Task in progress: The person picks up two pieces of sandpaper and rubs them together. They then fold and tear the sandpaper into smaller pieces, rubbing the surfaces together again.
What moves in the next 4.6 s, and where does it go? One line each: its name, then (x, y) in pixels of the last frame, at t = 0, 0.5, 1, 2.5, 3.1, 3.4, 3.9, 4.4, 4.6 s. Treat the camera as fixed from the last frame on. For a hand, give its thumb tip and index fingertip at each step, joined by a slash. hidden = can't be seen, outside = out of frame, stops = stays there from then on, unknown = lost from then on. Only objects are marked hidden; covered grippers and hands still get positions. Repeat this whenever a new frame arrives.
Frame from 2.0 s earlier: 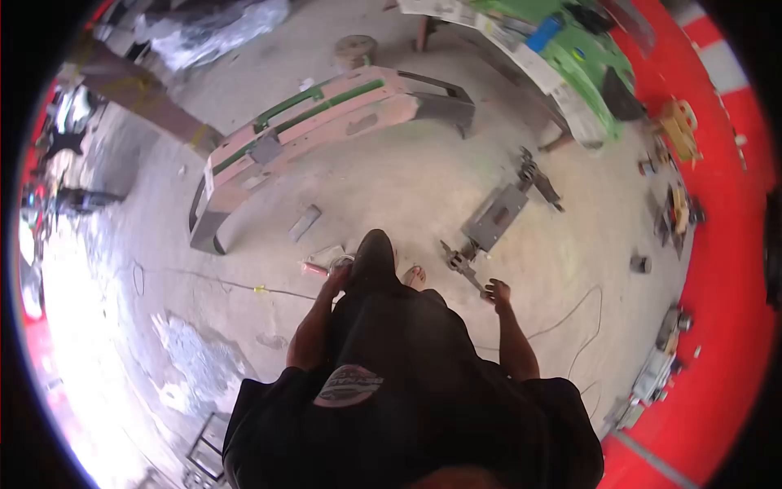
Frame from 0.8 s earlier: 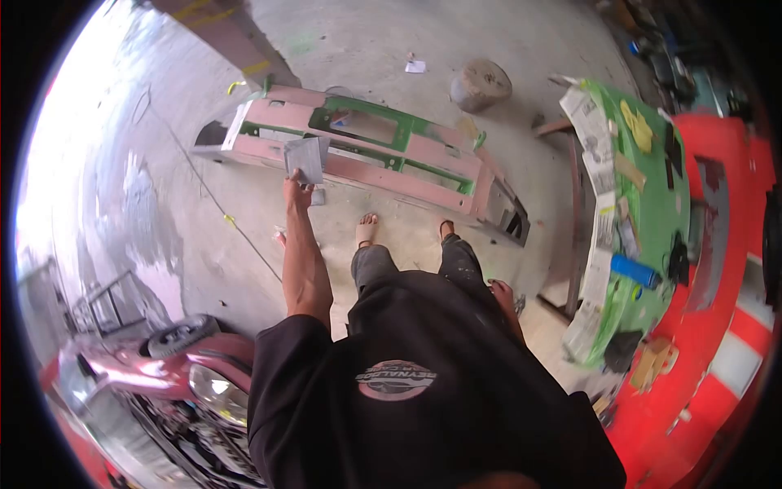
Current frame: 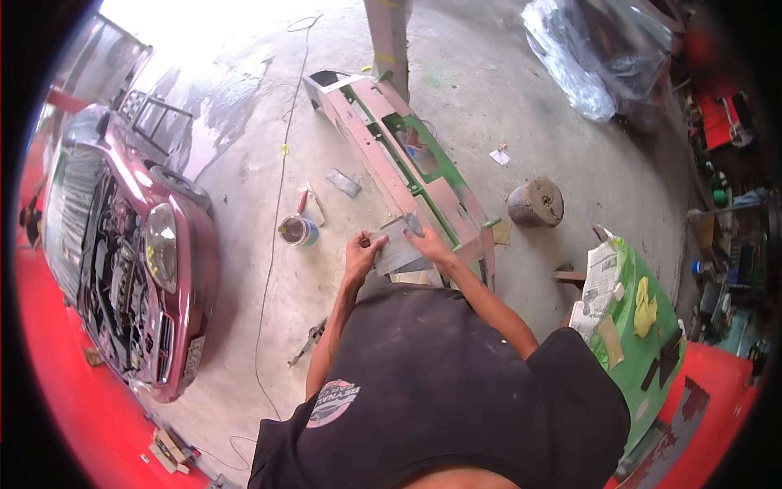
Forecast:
plain gray sandpaper sheet: (392, 249) (402, 276) (373, 256) (465, 284) (449, 277) (460, 282) (457, 274) (468, 276) (452, 259)
dark mottled sandpaper sheet: (411, 227) (413, 231) (449, 230) (461, 209) (411, 223) (421, 225) (413, 221) (454, 209) (429, 221)
left hand: (384, 238)/(379, 237) (393, 274)/(386, 267) (363, 257)/(367, 234) (461, 286)/(480, 250) (434, 269)/(449, 243) (440, 287)/(460, 260) (436, 280)/(446, 251) (445, 272)/(455, 242) (437, 255)/(435, 227)
right hand: (402, 229)/(402, 233) (406, 236)/(413, 232) (450, 204)/(447, 197) (484, 188)/(447, 171) (428, 214)/(399, 207) (439, 209)/(410, 198) (427, 217)/(400, 207) (464, 213)/(437, 183) (434, 224)/(422, 192)

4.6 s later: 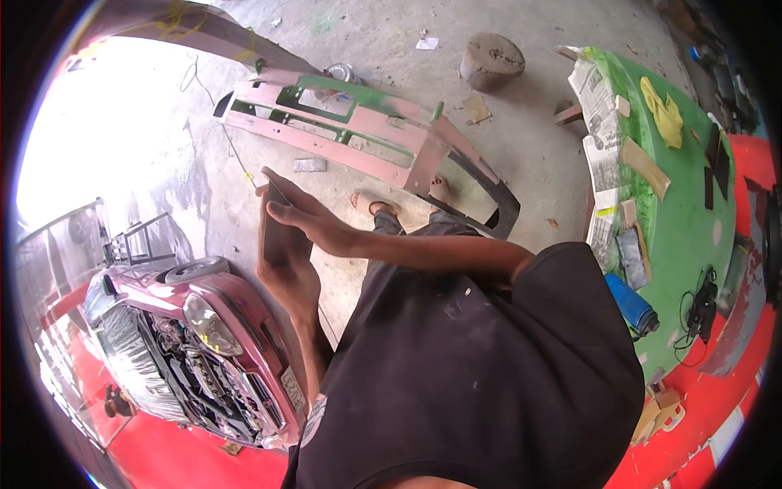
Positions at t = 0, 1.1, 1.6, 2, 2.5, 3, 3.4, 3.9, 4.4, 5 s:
plain gray sandpaper sheet: (285, 232) (255, 228) (285, 238) (262, 253) (199, 266) (261, 251) (262, 267) (274, 260) (294, 221) (325, 216)
dark mottled sandpaper sheet: (281, 196) (269, 212) (284, 193) (286, 225) (298, 225) (303, 176) (321, 150) (327, 140) (320, 154) (327, 168)
left hand: (287, 230)/(275, 204) (264, 236)/(244, 203) (287, 251)/(268, 206) (257, 257)/(238, 219) (189, 264)/(175, 240) (258, 241)/(239, 213) (246, 271)/(250, 221) (267, 256)/(270, 228) (313, 252)/(283, 211) (341, 245)/(311, 204)
right hand: (270, 203)/(267, 172) (273, 252)/(254, 186) (283, 229)/(258, 169) (293, 267)/(253, 199) (299, 237)/(265, 200) (296, 161)/(294, 112) (324, 132)/(322, 131) (327, 126)/(325, 124) (311, 131)/(299, 141) (327, 138)/(292, 160)

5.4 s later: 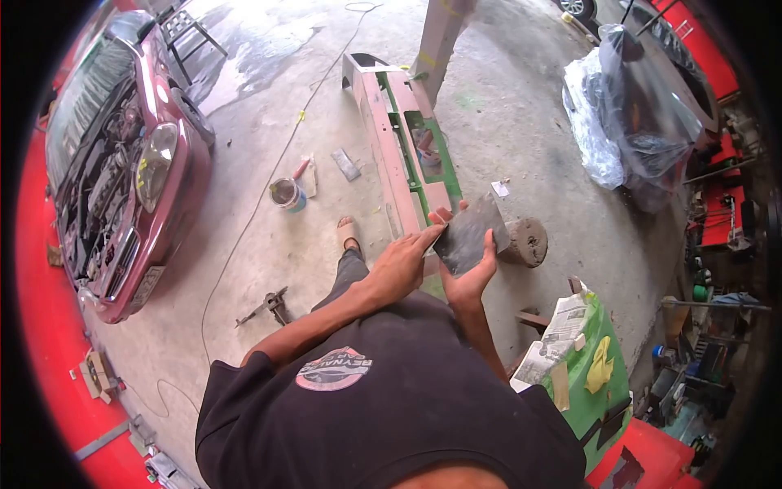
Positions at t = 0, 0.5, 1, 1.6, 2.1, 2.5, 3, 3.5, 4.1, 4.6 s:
plain gray sandpaper sheet: (435, 238) (448, 253) (440, 247) (440, 246) (424, 241) (443, 248) (397, 211) (397, 197) (411, 221) (400, 233)
dark mottled sandpaper sheet: (470, 236) (479, 237) (470, 249) (468, 243) (454, 241) (461, 227) (489, 215) (434, 229) (449, 235) (484, 206)
left hand: (417, 258)/(439, 226) (426, 269)/(455, 238) (429, 259)/(449, 234) (429, 256)/(449, 233) (420, 248)/(434, 232) (430, 264)/(449, 236) (400, 196)/(402, 186) (393, 168)/(406, 187) (415, 182)/(426, 207) (410, 200)/(413, 203)
right hand: (493, 228)/(462, 203) (501, 233)/(474, 207) (494, 245)/(470, 219) (489, 237)/(465, 217) (473, 229)/(447, 217) (483, 215)/(457, 203) (515, 206)/(482, 187) (433, 242)/(424, 214) (441, 235)/(436, 202) (490, 209)/(474, 196)

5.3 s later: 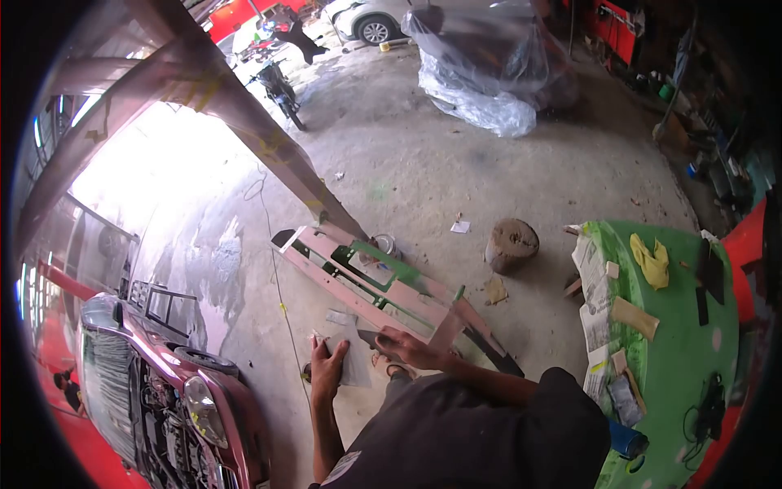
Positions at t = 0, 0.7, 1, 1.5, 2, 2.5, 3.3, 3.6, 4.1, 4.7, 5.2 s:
plain gray sandpaper sheet: (348, 359) (356, 366) (350, 350) (354, 354) (380, 367) (380, 369) (393, 363) (392, 363) (383, 363) (386, 344) (391, 340)
dark mottled sandpaper sheet: (376, 342) (391, 328) (369, 342) (378, 322) (381, 326) (368, 326) (376, 319) (373, 316) (375, 317) (413, 302) (406, 297)
left hand: (348, 345)/(345, 341) (350, 347)/(346, 344) (348, 339)/(345, 338) (348, 340)/(336, 325) (357, 331)/(370, 334) (361, 336)/(372, 339) (373, 329)/(382, 330) (370, 332)/(375, 327) (375, 335)/(374, 332) (390, 340)/(363, 313) (397, 341)/(397, 319)
right hand: (377, 341)/(371, 347) (382, 318)/(371, 319) (366, 328)/(359, 334) (378, 305)/(372, 300) (379, 312)/(376, 311) (424, 254)/(422, 252) (385, 292)/(400, 310) (401, 271)/(415, 296) (382, 308)/(388, 275) (408, 273)/(393, 269) (408, 264)/(377, 265)

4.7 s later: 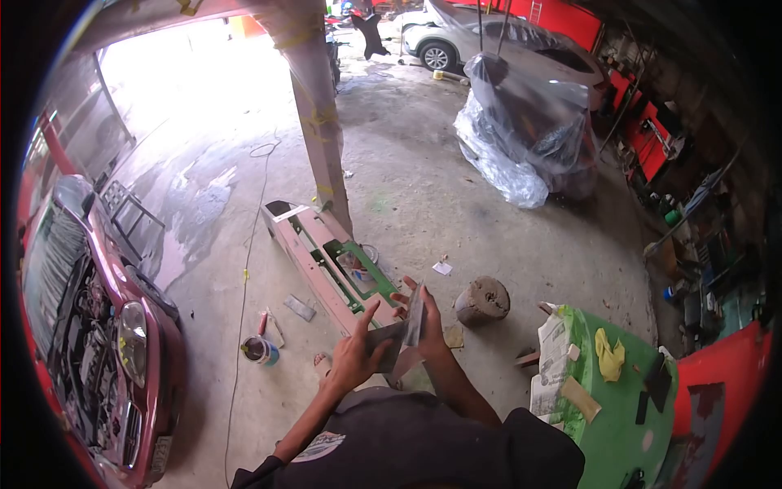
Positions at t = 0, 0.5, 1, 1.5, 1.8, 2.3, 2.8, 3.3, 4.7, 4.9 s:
plain gray sandpaper sheet: (386, 346) (396, 344) (388, 340) (384, 339) (380, 334) (377, 331) (370, 322) (382, 326) (343, 327) (364, 338)
dark mottled sandpaper sheet: (414, 317) (413, 309) (408, 313) (404, 314) (399, 318) (395, 324) (389, 328) (400, 329) (421, 303) (423, 302)
left hand: (391, 344)/(375, 310) (400, 346)/(409, 326) (387, 342)/(396, 321) (383, 345)/(394, 323) (378, 336)/(387, 315) (374, 335)/(383, 314) (368, 326)/(375, 305) (378, 333)/(387, 314) (346, 318)/(351, 304) (369, 338)/(376, 324)
right hand: (423, 289)/(405, 280) (428, 281)/(397, 272) (422, 285)/(389, 277) (419, 282)/(383, 274) (408, 287)/(373, 280) (403, 291)/(367, 283) (394, 301)/(364, 293) (406, 297)/(372, 293) (445, 277)/(420, 258) (446, 276)/(422, 257)

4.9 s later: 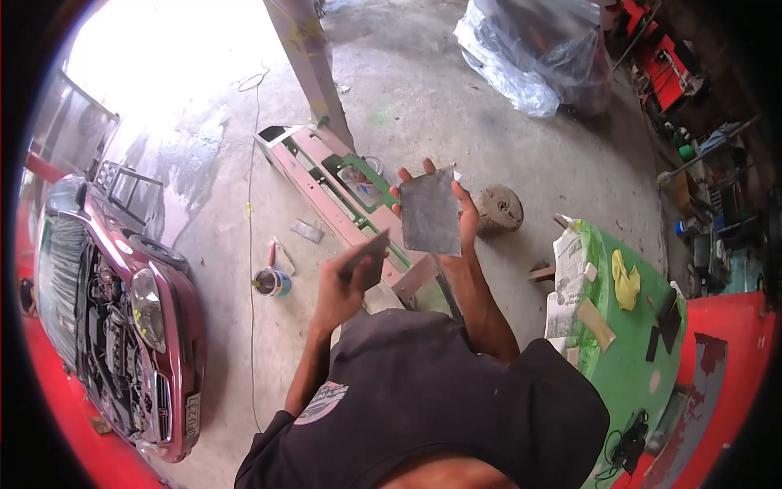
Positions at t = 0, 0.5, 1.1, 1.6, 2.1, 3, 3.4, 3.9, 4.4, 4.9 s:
plain gray sandpaper sheet: (365, 260) (419, 268) (431, 280) (418, 272) (413, 282) (422, 286) (405, 269) (409, 271) (392, 257) (401, 264)
dark mottled sandpaper sheet: (430, 213) (408, 214) (412, 222) (401, 222) (391, 224) (405, 222) (388, 224) (398, 219) (387, 215) (392, 217)
left hand: (370, 259)/(378, 242) (405, 280)/(428, 249) (418, 291)/(441, 263) (407, 287)/(428, 254) (399, 294)/(424, 260) (406, 299)/(428, 263) (397, 286)/(416, 253) (400, 286)/(421, 250) (389, 256)/(401, 229) (397, 266)/(412, 239)
right hand: (456, 181)/(425, 160) (427, 184)/(398, 171) (423, 187)/(395, 178) (405, 191)/(374, 184) (391, 194)/(364, 187) (411, 186)/(381, 177) (393, 194)/(361, 190) (402, 187)/(375, 176) (395, 201)/(370, 191) (399, 200)/(376, 190)

